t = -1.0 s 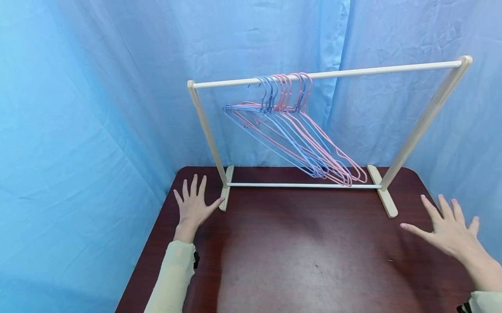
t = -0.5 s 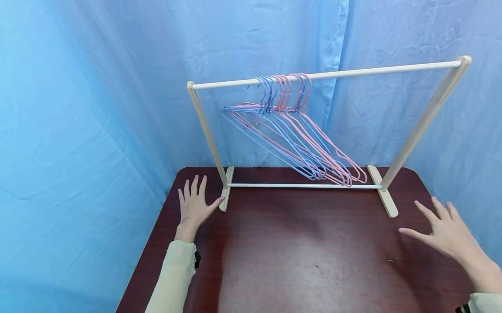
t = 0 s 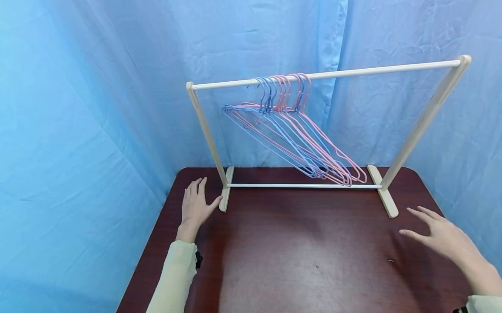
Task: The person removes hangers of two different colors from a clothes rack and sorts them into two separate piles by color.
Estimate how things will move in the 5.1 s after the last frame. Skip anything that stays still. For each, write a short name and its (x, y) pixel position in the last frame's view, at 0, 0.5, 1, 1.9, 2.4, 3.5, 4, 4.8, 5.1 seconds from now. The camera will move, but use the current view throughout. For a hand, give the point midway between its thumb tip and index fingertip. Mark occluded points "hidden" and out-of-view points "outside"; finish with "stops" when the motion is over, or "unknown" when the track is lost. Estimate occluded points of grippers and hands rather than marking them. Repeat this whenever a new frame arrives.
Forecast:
left hand: (218, 187) (219, 176) (220, 158) (216, 140) stops
right hand: (405, 218) (399, 218) (392, 219) (382, 217) (378, 215) (376, 183) (362, 175) (366, 170) (361, 172)

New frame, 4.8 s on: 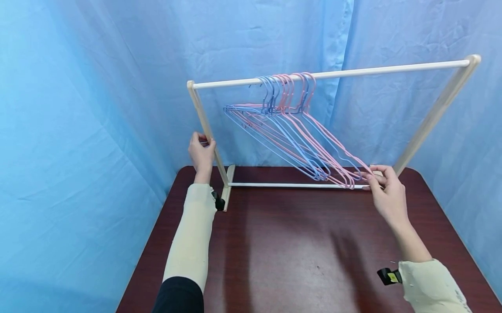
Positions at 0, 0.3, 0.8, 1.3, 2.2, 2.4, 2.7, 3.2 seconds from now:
pink wire hanger with notched shoulders: (307, 128) (305, 128) (305, 130) (305, 130) (307, 131) (307, 131) (315, 127) (332, 122)

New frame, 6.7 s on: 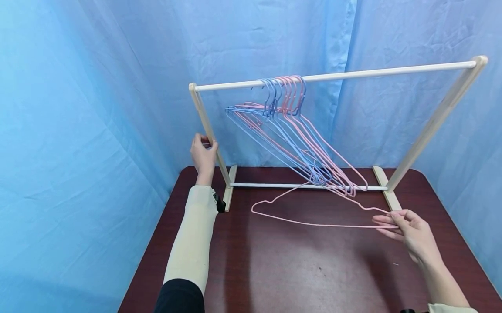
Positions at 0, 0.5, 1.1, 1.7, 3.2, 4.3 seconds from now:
pink wire hanger with notched shoulders: (318, 203) (289, 216) (263, 226) (255, 226) (251, 224) (251, 224)
right hand: (390, 212) (360, 220) (326, 224) (311, 225) (310, 230) (356, 184)

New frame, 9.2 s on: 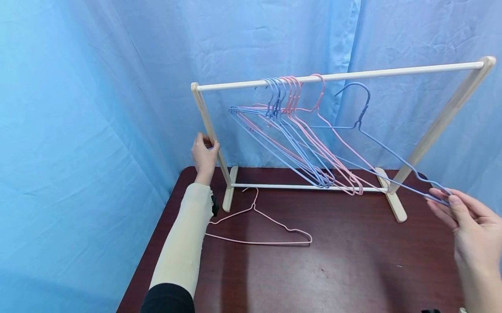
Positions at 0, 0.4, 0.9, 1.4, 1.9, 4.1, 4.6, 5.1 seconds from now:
blue wire hanger: (352, 145) (355, 159) (354, 172) (349, 189) (354, 214) hidden (374, 235) (374, 235)
right hand: (449, 191) (456, 199) (459, 209) (456, 217) (464, 227) unknown

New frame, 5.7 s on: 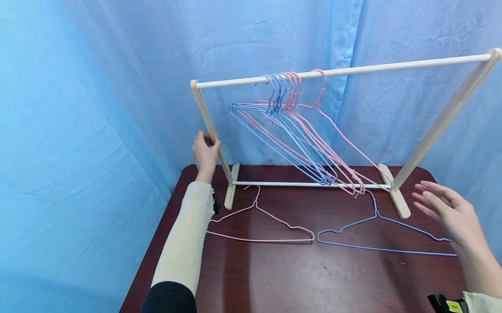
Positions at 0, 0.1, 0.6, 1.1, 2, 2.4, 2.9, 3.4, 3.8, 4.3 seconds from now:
pink hanger with small strap hooks: (317, 127) (317, 127) (317, 127) (315, 129) (322, 127) (332, 121) (339, 126) (334, 136) (329, 146) (319, 162)
right hand: (424, 187) (418, 185) (390, 183) (383, 187) (400, 183) (412, 183) (424, 187) (420, 193) (414, 198) (402, 201)

